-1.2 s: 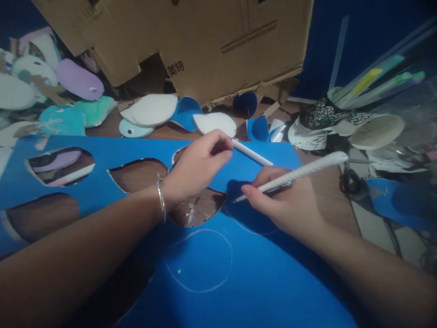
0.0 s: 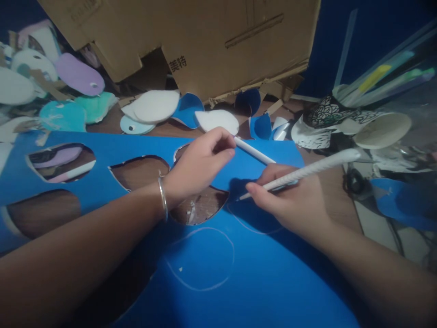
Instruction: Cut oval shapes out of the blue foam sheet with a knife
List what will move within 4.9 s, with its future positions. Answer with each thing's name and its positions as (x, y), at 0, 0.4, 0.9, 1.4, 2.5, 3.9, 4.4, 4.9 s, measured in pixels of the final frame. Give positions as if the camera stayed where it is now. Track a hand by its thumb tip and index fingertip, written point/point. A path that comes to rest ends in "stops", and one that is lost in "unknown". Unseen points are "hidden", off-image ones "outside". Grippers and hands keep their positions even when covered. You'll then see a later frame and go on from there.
white pen-style craft knife: (298, 174) (299, 173) (300, 172) (300, 171) (301, 169) (301, 168) (302, 166) (302, 163)
right hand: (248, 186)/(261, 197) (247, 186)/(260, 195) (249, 186)/(263, 194) (250, 185)/(265, 196) (250, 184)/(266, 193) (252, 184)/(268, 192) stops

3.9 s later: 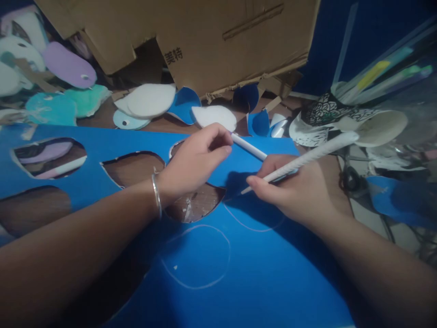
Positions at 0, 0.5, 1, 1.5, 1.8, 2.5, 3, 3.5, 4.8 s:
white pen-style craft knife: (298, 164) (299, 162) (300, 159) (300, 160) (300, 157) (299, 157) (297, 156) stops
right hand: (248, 181)/(264, 189) (250, 179)/(265, 187) (250, 179)/(266, 186) (251, 178)/(265, 186) (252, 177)/(265, 185) (253, 176)/(266, 184) (253, 175)/(266, 183) (254, 174)/(268, 182) (254, 174)/(267, 180)

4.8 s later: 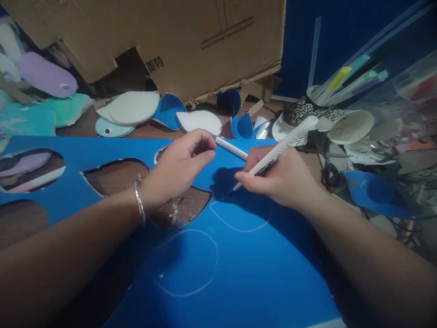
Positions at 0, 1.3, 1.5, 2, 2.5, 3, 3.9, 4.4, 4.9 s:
white pen-style craft knife: (274, 155) (274, 152) (274, 152) (275, 151) (278, 150) (279, 153) (281, 149) stops
right hand: (236, 177)/(249, 182) (237, 175)/(250, 179) (238, 174)/(252, 180) (238, 172)/(252, 178) (242, 166)/(256, 175) (245, 162)/(257, 171) (245, 162)/(262, 170) stops

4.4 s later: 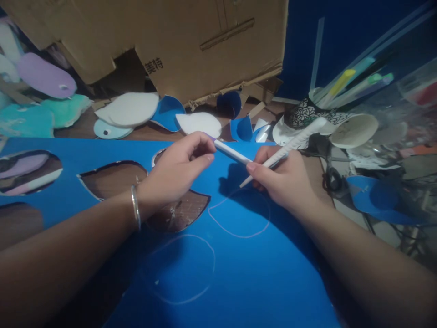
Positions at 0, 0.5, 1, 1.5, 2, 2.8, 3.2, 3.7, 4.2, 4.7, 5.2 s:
right hand: (246, 165)/(262, 174) (244, 167)/(261, 175) (241, 168)/(257, 177) (244, 164)/(258, 174) (242, 167)/(256, 176) (239, 173)/(253, 180) (237, 173)/(252, 179) (235, 174)/(252, 182) stops

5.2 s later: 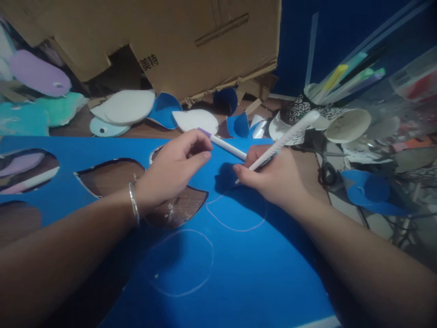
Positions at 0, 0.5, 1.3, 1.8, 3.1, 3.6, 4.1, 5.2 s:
white pen-style craft knife: (277, 148) (277, 148) (281, 147) (285, 150) (292, 151) (296, 152) (297, 154) (294, 157)
left hand: (210, 154)/(213, 153) (211, 154)/(213, 153) (210, 154)/(213, 153) (210, 155)/(212, 154) (208, 154)/(212, 152) (209, 154)/(211, 153) (210, 156)/(213, 154) (222, 179)/(224, 172)
right hand: (234, 168)/(251, 177) (237, 168)/(252, 176) (239, 166)/(256, 176) (242, 167)/(256, 178) (246, 166)/(260, 178) stops

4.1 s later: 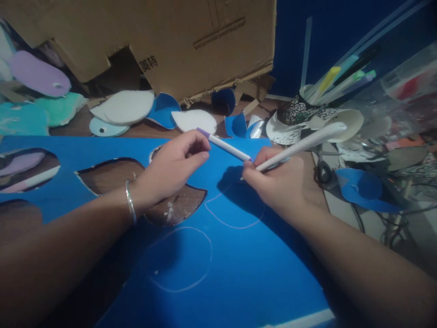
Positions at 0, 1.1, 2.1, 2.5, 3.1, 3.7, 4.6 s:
white pen-style craft knife: (292, 152) (289, 155) (296, 157) (299, 158) (302, 159) (304, 163) (307, 171)
left hand: (208, 155)/(211, 153) (220, 178)/(222, 170) stops
right hand: (245, 166)/(259, 176) (246, 166)/(260, 177) (250, 165)/(263, 180) (253, 165)/(265, 182) (254, 164)/(265, 182) (254, 178)/(261, 177) (257, 178)/(262, 183)

